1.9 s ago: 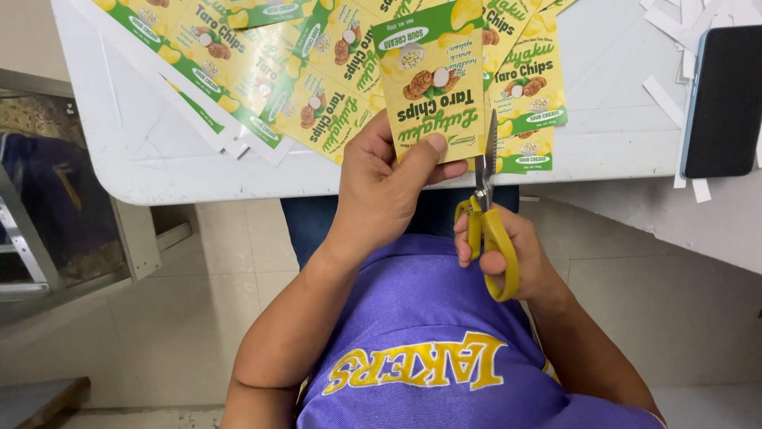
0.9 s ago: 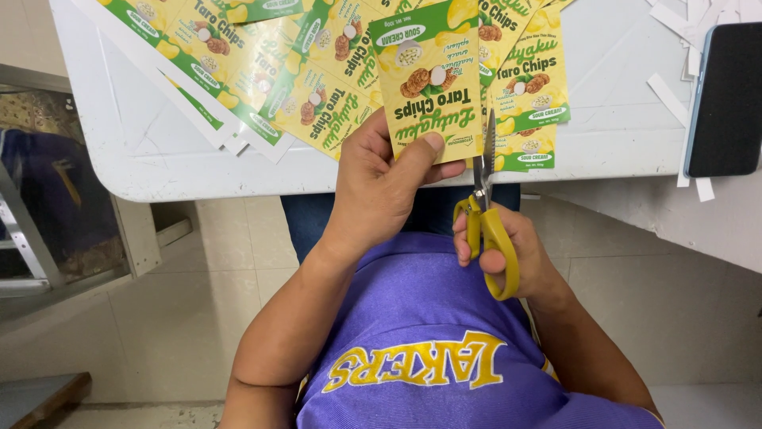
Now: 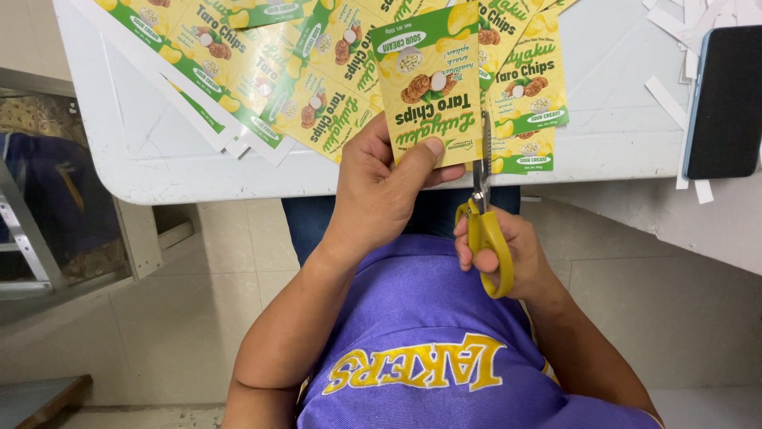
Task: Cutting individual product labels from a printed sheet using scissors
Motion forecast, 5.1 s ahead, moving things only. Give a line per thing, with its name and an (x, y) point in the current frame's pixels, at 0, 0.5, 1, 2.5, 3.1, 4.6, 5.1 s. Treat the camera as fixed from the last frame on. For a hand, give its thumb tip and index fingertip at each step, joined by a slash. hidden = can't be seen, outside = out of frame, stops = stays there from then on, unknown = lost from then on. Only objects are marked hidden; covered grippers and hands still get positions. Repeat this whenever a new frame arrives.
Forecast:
yellow-handled scissors: (483, 214) (483, 212) (484, 212) (489, 213) (487, 212) (682, 157) (738, 87)
yellow taro chips label: (430, 87) (432, 86) (435, 87) (450, 115) (449, 116) (427, 85) outside
left hand: (436, 137)/(440, 125) (438, 138)/(441, 124) (440, 139)/(443, 127) (451, 163)/(455, 153) (451, 165)/(455, 155) (410, 131)/(375, 86) (408, 56)/(404, 18)
right hand: (478, 271)/(451, 235) (475, 272)/(452, 236) (475, 271)/(455, 238) (482, 267)/(457, 235) (477, 269)/(457, 237) (706, 201)/(614, 170) outside/(648, 110)

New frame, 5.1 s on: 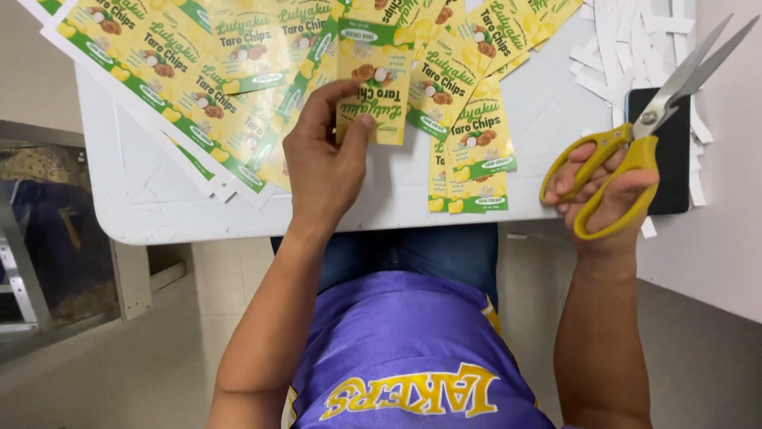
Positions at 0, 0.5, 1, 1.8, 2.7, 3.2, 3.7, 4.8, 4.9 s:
yellow-handled scissors: (633, 141) (626, 151) (612, 144) (584, 167) (497, 236) (476, 247) stops
yellow taro chips label: (374, 81) (448, 79) (475, 140) stops
yellow taro chips label: (445, 81) (443, 82) (441, 83) (446, 188) (425, 128) (421, 126) (424, 130) (430, 144) (429, 143)
left hand: (363, 119)/(359, 90) (409, 100)/(420, 80) (429, 106)/(394, 80) (440, 171)/(454, 134) (431, 160)/(434, 165) (418, 160)/(425, 156) (418, 165)/(424, 155) (427, 180)/(436, 160) (427, 179)/(436, 159)
right hand: (654, 184)/(575, 158) (627, 190)/(568, 162) (604, 191)/(561, 161) (497, 200)/(527, 182) (508, 302)/(464, 239) (473, 303)/(447, 257) (468, 304)/(445, 264) (478, 295)/(449, 263) (476, 293)/(448, 264)

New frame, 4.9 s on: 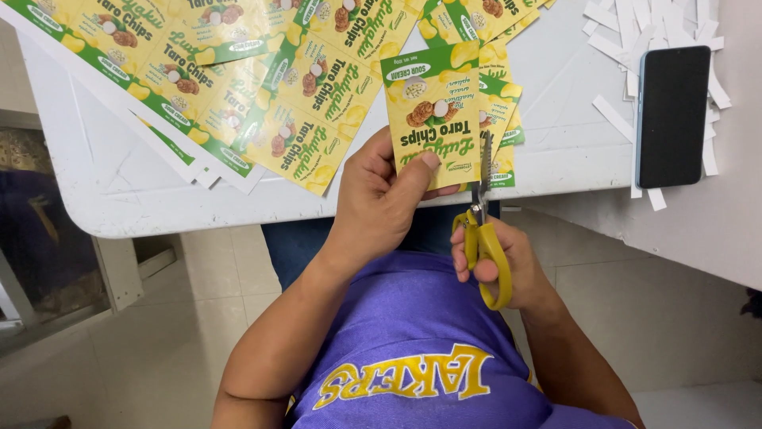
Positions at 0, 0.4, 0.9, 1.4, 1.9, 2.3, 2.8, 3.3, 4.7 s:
yellow-handled scissors: (482, 225) (482, 220) (521, 207) (571, 166) (573, 156) (510, 177) (483, 217) stops
yellow taro chips label: (433, 114) (436, 117) (458, 134) (461, 229) (460, 189) (448, 112) (440, 105) (435, 109) (442, 121)
left hand: (434, 156)/(443, 133) (435, 158)/(445, 137) (437, 168)/(428, 168) (427, 225)/(461, 201) (464, 174)/(450, 106) (454, 134)/(456, 128) (441, 123)/(442, 128) (431, 129)/(437, 128) (444, 141)/(445, 146)
right hand: (487, 276)/(454, 245) (476, 267)/(458, 241) (533, 250)/(480, 228) (499, 214)/(520, 193) (490, 196)/(522, 173) (520, 241)/(466, 193) (476, 275)/(456, 237) (475, 272)/(452, 240) (471, 269)/(453, 240)

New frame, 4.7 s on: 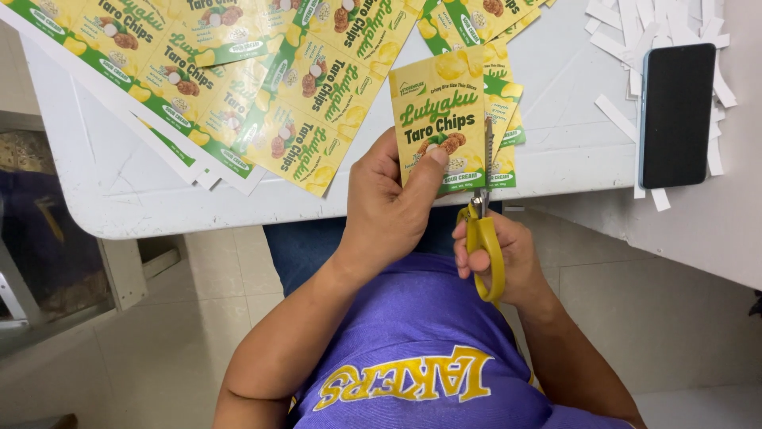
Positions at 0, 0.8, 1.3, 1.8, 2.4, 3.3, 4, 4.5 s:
yellow-handled scissors: (482, 218) (482, 217) (482, 220) (482, 216) (680, 120) (595, 75) (668, 84) (697, 36)
yellow taro chips label: (441, 122) (442, 129) (439, 130) (440, 132) (358, 67) (487, 134) (579, 81) (599, 31)
small stack of cut labels: (502, 169) (502, 169) (502, 169) (502, 169) (502, 169) (493, 141) (553, 114) (561, 72)
left hand: (442, 141)/(443, 146) (443, 151)/(448, 154) (440, 152)/(447, 154) (442, 153)/(449, 161) (349, 89)/(325, 51) (466, 141)/(436, 94) (436, 59)/(418, 20) (386, 41)/(388, 29)
right hand: (471, 270)/(454, 240) (468, 270)/(454, 241) (471, 273)/(453, 241) (466, 268)/(454, 240) (658, 146)/(613, 139) (517, 126)/(545, 121) (574, 110)/(587, 90) (591, 55)/(609, 42)

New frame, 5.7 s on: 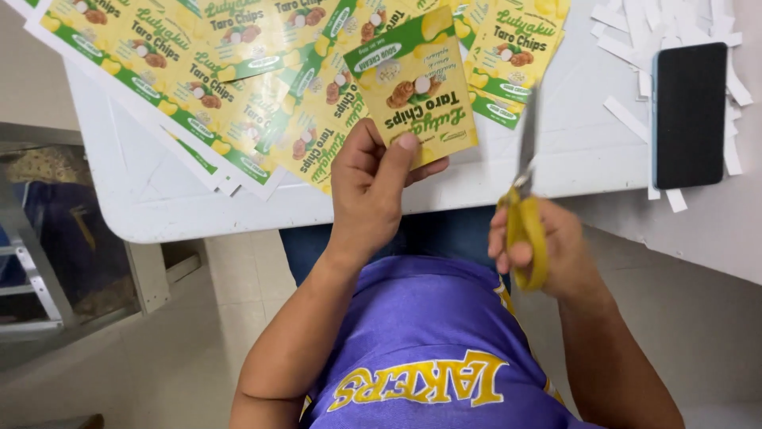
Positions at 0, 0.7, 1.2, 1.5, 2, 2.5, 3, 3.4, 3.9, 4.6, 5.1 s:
yellow-handled scissors: (523, 200) (484, 229) stops
yellow taro chips label: (414, 89) (420, 108) (421, 109) (422, 109) (422, 110) (425, 110) (426, 110) (426, 110) (427, 110) stops
left hand: (408, 131)/(412, 150) (410, 149)/(410, 150) (410, 152)/(411, 150) (411, 152)/(412, 152) (413, 154)/(415, 151) (415, 153)/(416, 148) (417, 154)/(418, 148) (417, 153)/(419, 148) (448, 160)/(440, 145) (446, 153)/(437, 146) (445, 153)/(436, 147)
right hand: (509, 259)/(494, 218) (491, 289)/(460, 249) (486, 284)/(459, 247) (486, 282)/(459, 246) (480, 277)/(459, 246) (479, 275)/(461, 246) (467, 262)/(463, 246) (467, 265)/(465, 247) (471, 252)/(466, 243) (485, 272)/(463, 245) (486, 274)/(464, 246)

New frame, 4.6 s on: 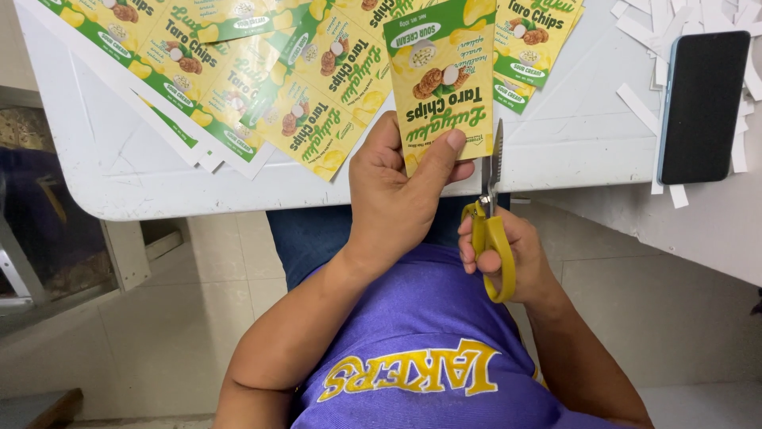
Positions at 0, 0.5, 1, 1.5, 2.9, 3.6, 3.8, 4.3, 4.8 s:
yellow taro chips label: (443, 83) (444, 84) (445, 84) (445, 84) (457, 107) (460, 113) (466, 120) (468, 125) (471, 134)
left hand: (455, 136)/(445, 128) (455, 137)/(444, 129) (456, 136)/(447, 123) (455, 136)/(446, 125) (464, 155)/(454, 149) (466, 160)/(458, 150) (469, 165)/(458, 162) (471, 170)/(462, 157) (477, 179)/(470, 164)
right hand: (487, 266)/(462, 236) (487, 268)/(464, 236) (485, 267)/(463, 236) (470, 260)/(466, 237) (487, 265)/(467, 236) (487, 267)/(469, 236) (489, 263)/(469, 234) stops

